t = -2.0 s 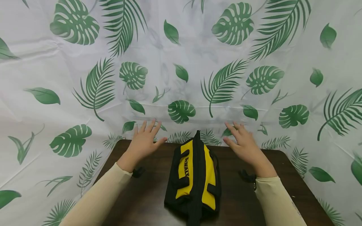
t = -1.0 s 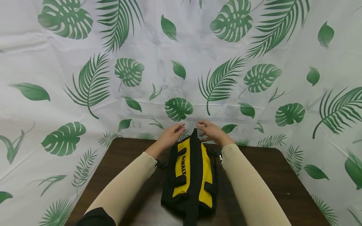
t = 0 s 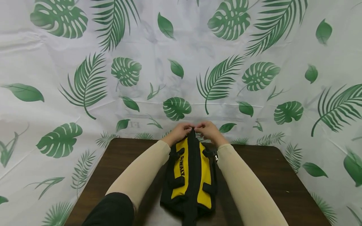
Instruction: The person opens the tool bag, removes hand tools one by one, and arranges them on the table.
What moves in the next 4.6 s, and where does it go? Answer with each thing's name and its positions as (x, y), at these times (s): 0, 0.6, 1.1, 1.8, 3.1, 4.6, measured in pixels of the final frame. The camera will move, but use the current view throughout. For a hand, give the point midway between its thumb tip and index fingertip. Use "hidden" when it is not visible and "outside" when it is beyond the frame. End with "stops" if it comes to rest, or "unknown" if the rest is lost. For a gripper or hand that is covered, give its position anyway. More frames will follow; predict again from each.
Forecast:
left hand: (195, 128) (194, 129) (192, 129) (190, 129) (190, 129) (171, 159)
right hand: (197, 129) (198, 133) (197, 143) (199, 163) (199, 225) (213, 165)

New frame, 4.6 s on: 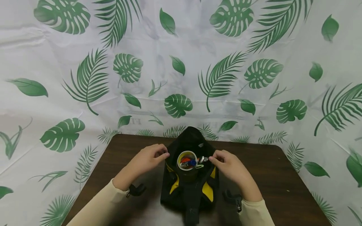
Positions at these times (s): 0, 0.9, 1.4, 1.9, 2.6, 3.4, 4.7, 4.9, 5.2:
blue glue stick with white end: (189, 163) (189, 163) (189, 163) (189, 163) (189, 163) (186, 163) (192, 150) (194, 153) (198, 152)
left hand: (171, 156) (164, 153) (159, 151) (168, 149) (173, 153) stops
right hand: (213, 162) (223, 157) (229, 157) (217, 152) (198, 151) (188, 158) (197, 148) (199, 149) (203, 148)

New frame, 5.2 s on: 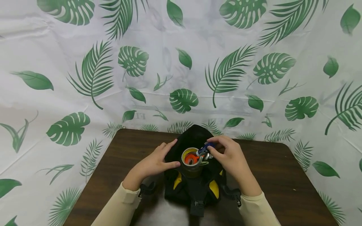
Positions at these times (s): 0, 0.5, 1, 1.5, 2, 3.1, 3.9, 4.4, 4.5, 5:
blue glue stick with white end: (204, 149) (229, 132) (250, 134) (246, 145) (242, 151) (236, 151) stops
right hand: (209, 145) (236, 137) (256, 138) (251, 148) (245, 155) (240, 155) (245, 150) (233, 145) (227, 146) (203, 152)

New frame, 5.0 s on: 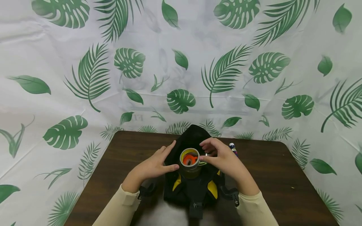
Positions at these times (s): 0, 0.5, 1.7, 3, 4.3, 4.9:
white tape roll with yellow core: (189, 158) (189, 158) (189, 158) (194, 152) (234, 132) (252, 148)
right hand: (201, 151) (189, 145) (192, 156) (194, 151) (240, 135) (259, 148)

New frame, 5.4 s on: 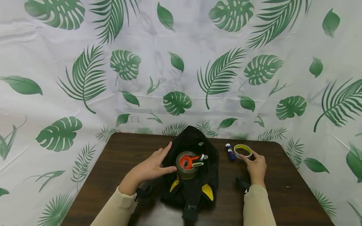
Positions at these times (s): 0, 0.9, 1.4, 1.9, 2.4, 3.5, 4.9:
right hand: (247, 153) (251, 154) (258, 151) (250, 143) (239, 135) (194, 144) (188, 158)

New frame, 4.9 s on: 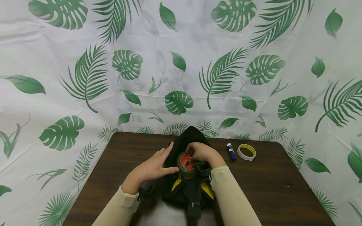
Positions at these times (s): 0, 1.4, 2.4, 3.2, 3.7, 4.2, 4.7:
orange tape roll: (188, 163) (190, 154) (233, 142) (270, 162) (265, 159) stops
right hand: (189, 157) (190, 148) (242, 136) (277, 160) (275, 160) (275, 160) (277, 158)

